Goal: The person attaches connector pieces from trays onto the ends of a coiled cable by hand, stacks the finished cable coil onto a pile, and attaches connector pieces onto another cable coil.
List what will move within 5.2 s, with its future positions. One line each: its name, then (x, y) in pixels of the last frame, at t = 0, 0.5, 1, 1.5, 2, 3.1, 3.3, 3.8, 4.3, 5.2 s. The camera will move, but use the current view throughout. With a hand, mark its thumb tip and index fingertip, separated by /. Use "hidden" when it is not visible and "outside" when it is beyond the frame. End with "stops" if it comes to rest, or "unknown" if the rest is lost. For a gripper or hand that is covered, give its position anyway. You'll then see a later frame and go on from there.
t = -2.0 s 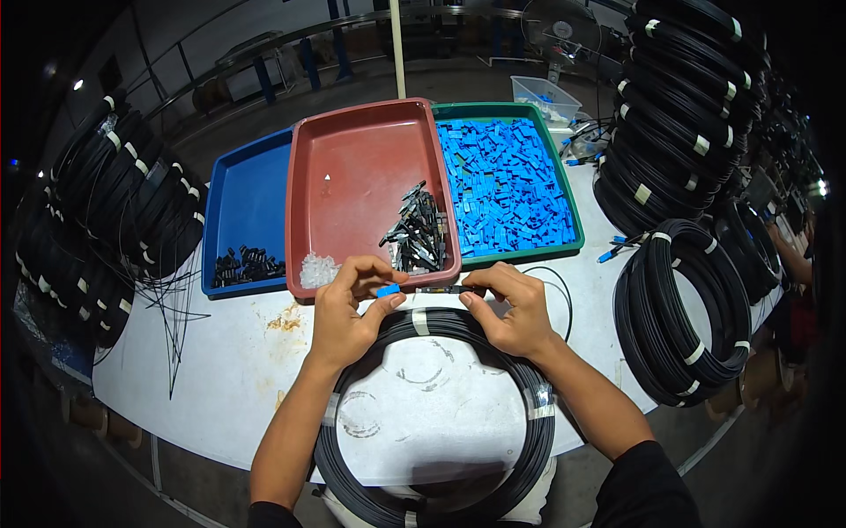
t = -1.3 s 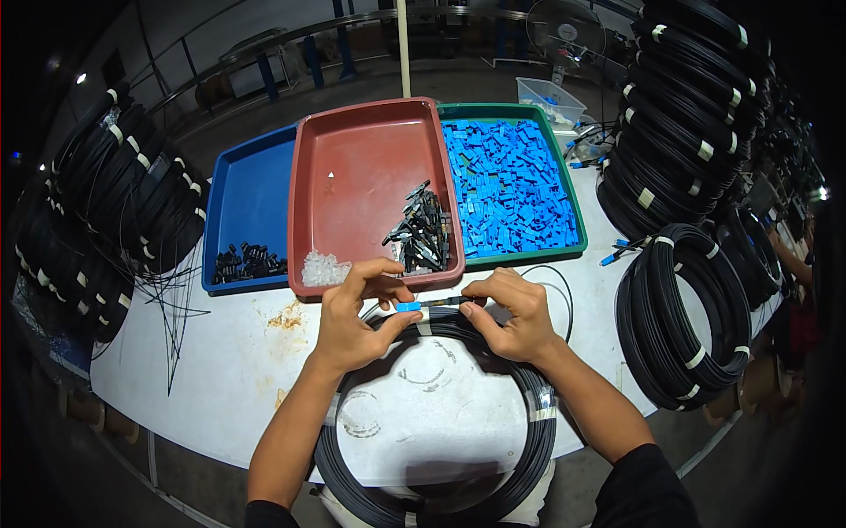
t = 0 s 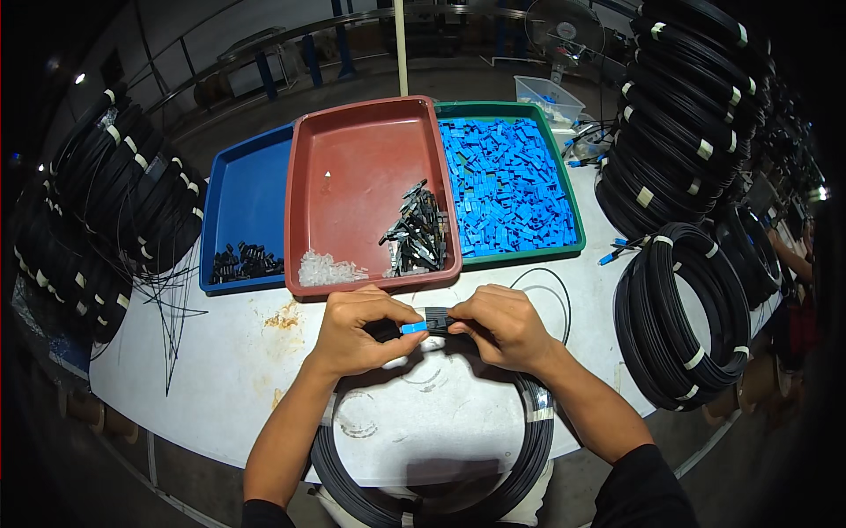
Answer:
blue connector housing: (414, 327) (417, 331) (418, 320) (420, 320) (422, 317) (415, 320) (399, 313) (411, 278) (400, 304) (378, 300)
left hand: (420, 332)/(418, 319) (423, 338)/(420, 324) (423, 327)/(418, 311) (424, 325)/(421, 307) (424, 326)/(420, 310) (415, 325)/(412, 314) (400, 319)/(395, 308) (389, 289)/(391, 280) (551, 433)/(538, 374) (557, 431)/(555, 376)

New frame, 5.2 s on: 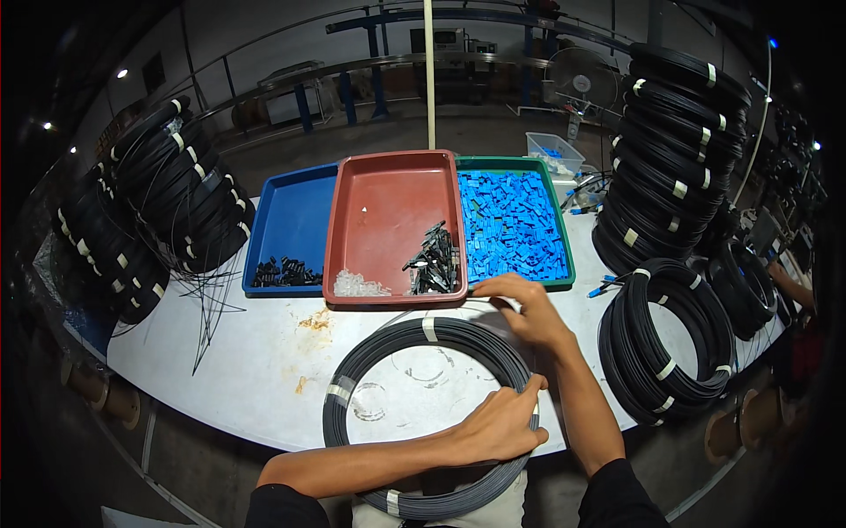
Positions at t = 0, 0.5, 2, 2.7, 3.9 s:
blue connector housing: (398, 313) (389, 311) (515, 299) (529, 294) (539, 324)
left hand: (539, 429)/(540, 383) (515, 410)/(519, 301) (349, 417)/(349, 357) (381, 390)/(357, 334) (388, 372)/(372, 318)
right hand: (498, 308)/(477, 295) (498, 323)/(494, 310) (561, 283)/(574, 270) (541, 280)/(535, 274) (448, 282)/(451, 275)

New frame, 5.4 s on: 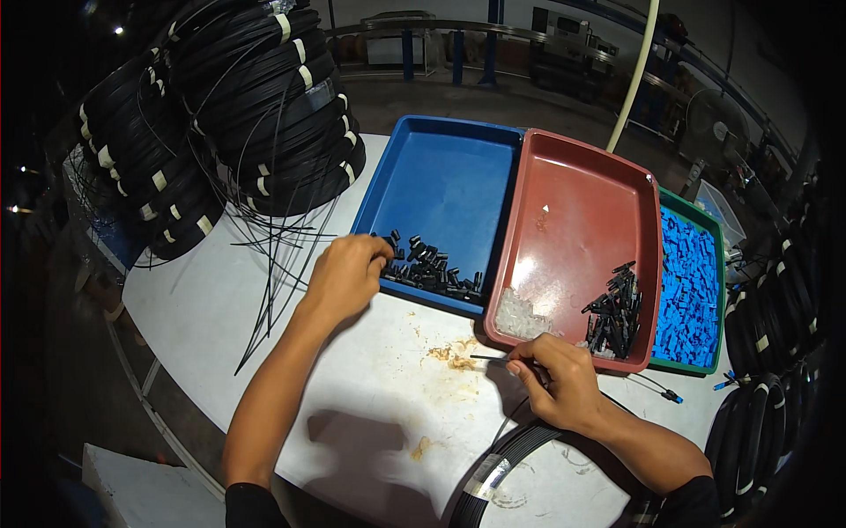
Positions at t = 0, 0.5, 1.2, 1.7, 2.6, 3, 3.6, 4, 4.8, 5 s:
small black connector boot: hidden hidden hidden (399, 243) (542, 294) (614, 353) (611, 379) (618, 369) (368, 245) hidden
left hand: (381, 265)/(386, 254) (392, 243)/(400, 226) (389, 234)/(391, 223) (386, 251)/(398, 239) (536, 303)/(538, 289) (605, 357)/(609, 342) (604, 385)/(608, 369) (611, 376)/(616, 359) (364, 250)/(372, 240) (375, 259)/(386, 253)

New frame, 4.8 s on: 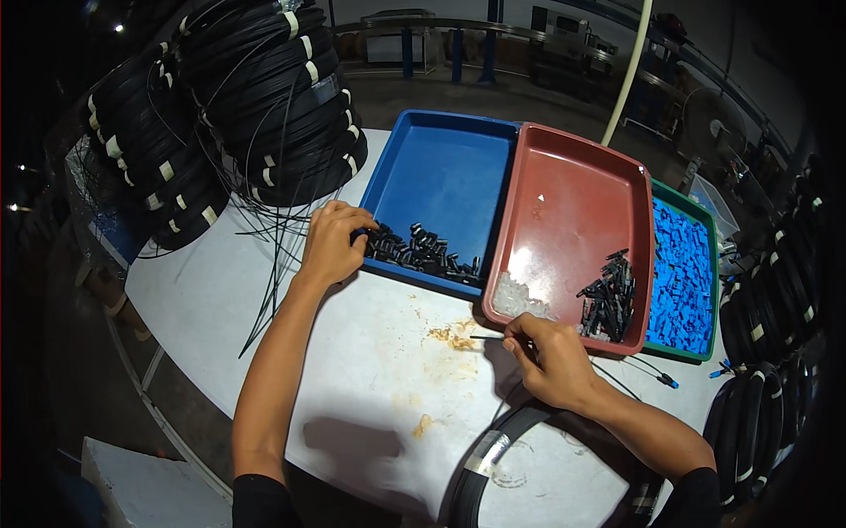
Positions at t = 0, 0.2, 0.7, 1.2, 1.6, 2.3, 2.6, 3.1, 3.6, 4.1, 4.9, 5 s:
coil of black cable with tape bands: (558, 480) (561, 478) (562, 474) (561, 478) (559, 491) (574, 490) (580, 485) (580, 481) (581, 482) (583, 481) (574, 486) (575, 487)
small black connector boot: hidden hidden hidden (400, 235) (449, 240) (616, 342) (610, 361) (612, 370) (617, 380) (619, 385) (616, 394) (617, 394)
left hand: (365, 239)/(373, 229) (375, 248)/(387, 242) (391, 251)/(401, 244) (394, 237)/(391, 235) (442, 241)/(438, 234) (609, 346)/(614, 332) (600, 365)/(607, 353) (602, 376)/(611, 367) (605, 388)/(612, 380) (603, 389)/(608, 381) (603, 395)/(607, 389) (603, 395)/(606, 388)
right hand: (511, 347)/(514, 341) (510, 352)/(514, 346) (508, 354)/(512, 347) (508, 364)/(508, 351) (534, 356)/(536, 343) (652, 359)/(650, 362) (643, 375)/(645, 379) (640, 380)/(641, 383) (635, 386)/(635, 385) (630, 389)/(632, 380) (617, 402)/(621, 389) (617, 401)/(622, 388)

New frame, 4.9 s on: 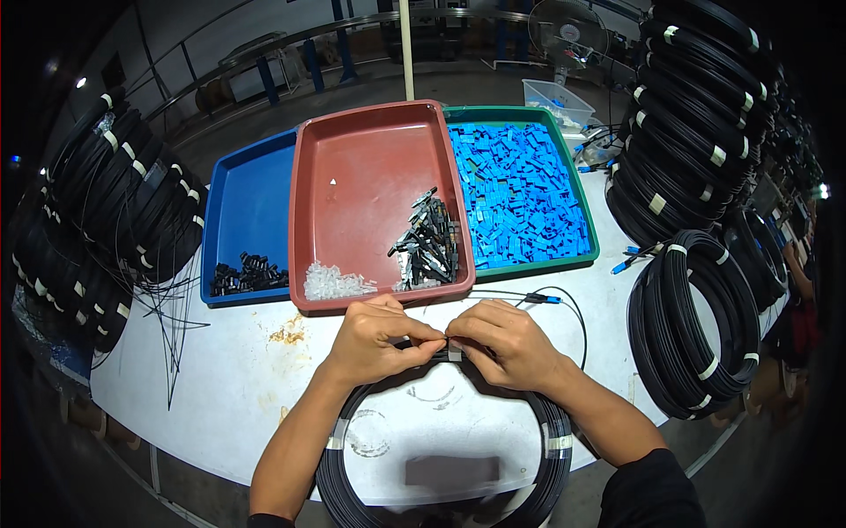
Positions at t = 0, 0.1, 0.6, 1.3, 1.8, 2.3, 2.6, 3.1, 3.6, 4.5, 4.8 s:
black connector body with clear clip: hidden hidden hidden hidden hidden (434, 243) (421, 270) (433, 315) (440, 313) (439, 322) (425, 322)
left hand: (439, 343)/(438, 336) (439, 343)/(437, 335) (440, 346)/(438, 338) (420, 258)/(425, 243) (416, 257)/(437, 244) (417, 255)/(432, 239) (424, 273)/(423, 267) (433, 329)/(437, 309) (439, 328)/(449, 303) (438, 330)/(439, 295) (439, 328)/(435, 283)
right hand: (461, 345)/(452, 332) (461, 344)/(453, 330) (458, 346)/(454, 334) (457, 344)/(456, 332) (459, 346)/(456, 335) (459, 346)/(456, 335) (465, 330)/(465, 317) (458, 339)/(458, 328) (461, 344)/(457, 331) (472, 343)/(458, 334) (471, 333)/(466, 321)

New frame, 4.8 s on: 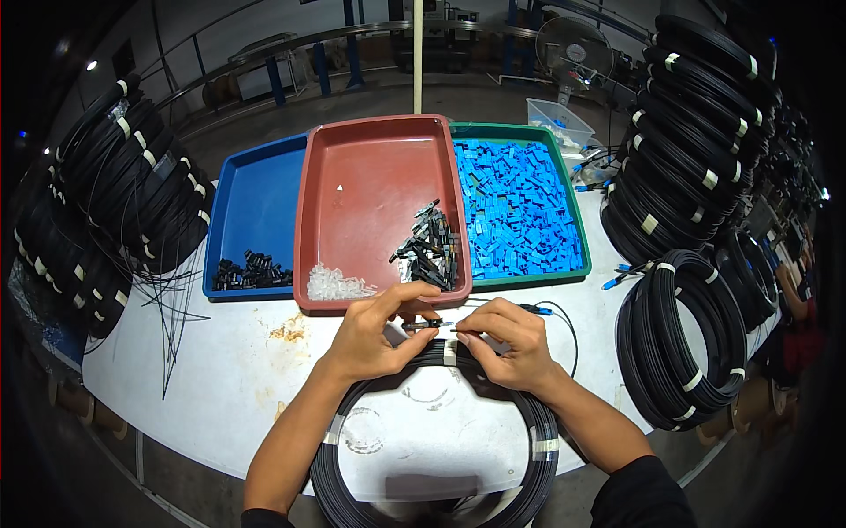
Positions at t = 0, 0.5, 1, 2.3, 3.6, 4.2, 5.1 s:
black connector body with clear clip: (423, 325) (433, 328) (441, 330) (431, 334) (451, 332) stops
left hand: (435, 332)/(434, 288) (435, 335)/(439, 308) (437, 339)/(435, 332) (435, 339)/(434, 324) (448, 339)/(445, 332) stops

